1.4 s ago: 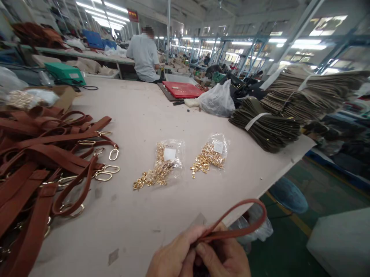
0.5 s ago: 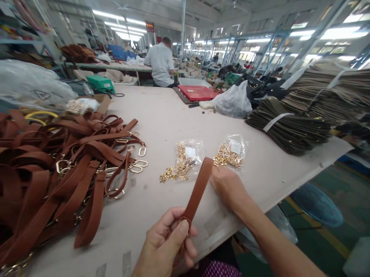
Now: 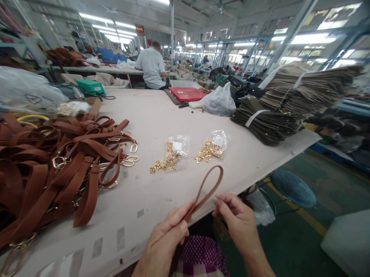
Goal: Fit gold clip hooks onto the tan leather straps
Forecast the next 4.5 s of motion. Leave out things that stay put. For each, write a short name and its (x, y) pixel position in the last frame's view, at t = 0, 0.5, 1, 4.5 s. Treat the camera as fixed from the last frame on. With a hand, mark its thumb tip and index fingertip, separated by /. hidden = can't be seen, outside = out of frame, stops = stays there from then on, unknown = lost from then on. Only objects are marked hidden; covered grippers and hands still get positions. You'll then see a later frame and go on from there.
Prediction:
tan leather strap with gold hook: (202, 196) (226, 219) (226, 220) hidden
small gold rivet cap: (216, 198) (220, 245) (216, 249) hidden
left hand: (187, 220)/(192, 203) (217, 246)/(222, 229) (212, 251)/(224, 236) outside
right hand: (216, 199)/(213, 201) (223, 247)/(219, 249) (221, 250)/(216, 250) outside

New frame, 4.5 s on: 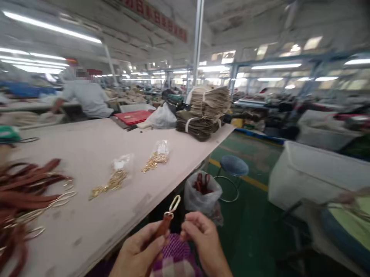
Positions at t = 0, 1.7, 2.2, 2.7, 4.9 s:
tan leather strap with gold hook: (164, 227) hidden hidden (89, 213) (189, 203)

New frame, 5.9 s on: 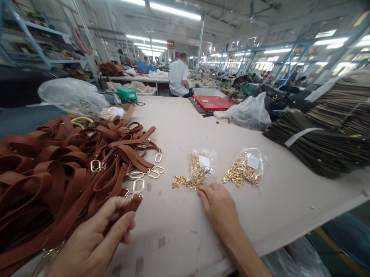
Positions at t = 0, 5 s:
right hand: (201, 192)/(200, 191) (221, 179)/(218, 178)

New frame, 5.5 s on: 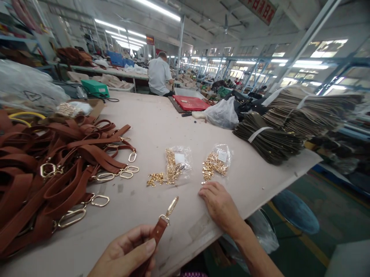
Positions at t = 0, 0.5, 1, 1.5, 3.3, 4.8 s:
tan leather strap with gold hook: hidden (162, 250) (167, 243) (176, 264) outside hidden
small gold rivet cap: hidden (203, 192) (199, 200) (178, 274) hidden hidden
right hand: (203, 195)/(198, 197) (206, 197)/(200, 190) (201, 202)/(200, 201) (189, 273)/outside outside/(258, 271) (192, 198)/(188, 195)

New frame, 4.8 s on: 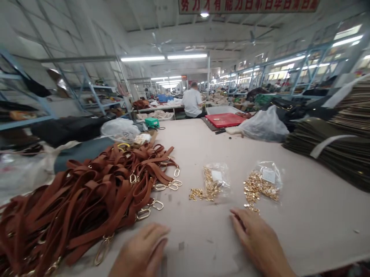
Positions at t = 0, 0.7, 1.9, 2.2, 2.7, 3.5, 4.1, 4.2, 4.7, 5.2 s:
tan leather strap with gold hook: hidden (132, 214) (91, 178) (103, 163) (102, 169) (106, 185) (116, 207) (117, 208) (112, 232) (59, 203)
tan leather strap with gold hook: hidden hidden hidden hidden hidden (123, 212) (128, 236) (136, 239) (139, 194) (140, 199)
left hand: (163, 241)/(172, 236) (141, 236)/(147, 240) (87, 169)/(84, 170) (103, 150)/(101, 150) (97, 150)/(100, 151) (104, 165)/(110, 168) (118, 194)/(118, 196) (118, 192)/(119, 192) (124, 239)/(122, 212) (50, 218)/(71, 210)
right hand: (236, 218)/(231, 214) (197, 202)/(196, 205) (215, 222)/(214, 223) (209, 229)/(211, 220) (208, 229)/(209, 222) (102, 208)/(100, 212) (118, 231)/(130, 230) (131, 232)/(137, 233) (123, 210)/(132, 205) (124, 205)/(136, 203)

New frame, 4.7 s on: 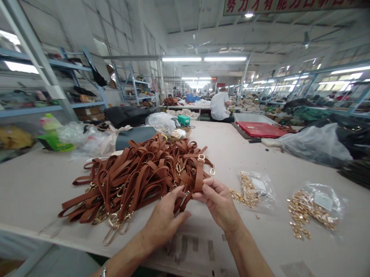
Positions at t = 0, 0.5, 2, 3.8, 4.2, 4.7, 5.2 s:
tan leather strap with gold hook: (178, 202) (147, 169) (296, 255) (274, 229) (276, 232) (283, 240) (272, 234)
tan leather strap with gold hook: (198, 178) (194, 183) (195, 216) stops
small gold rivet cap: hidden hidden hidden (298, 220) (293, 242) (273, 254) hidden
left hand: (186, 210)/(185, 189) (146, 177)/(151, 176) outside/(298, 270) (266, 239)/(258, 234) (270, 246)/(264, 245) (265, 251)/(268, 254) (264, 251)/(271, 249)
right hand: (204, 186)/(204, 185) (196, 183)/(199, 185) outside (303, 232)/(294, 232) (297, 246)/(297, 246) (284, 267)/(276, 261) (275, 263)/(263, 253)

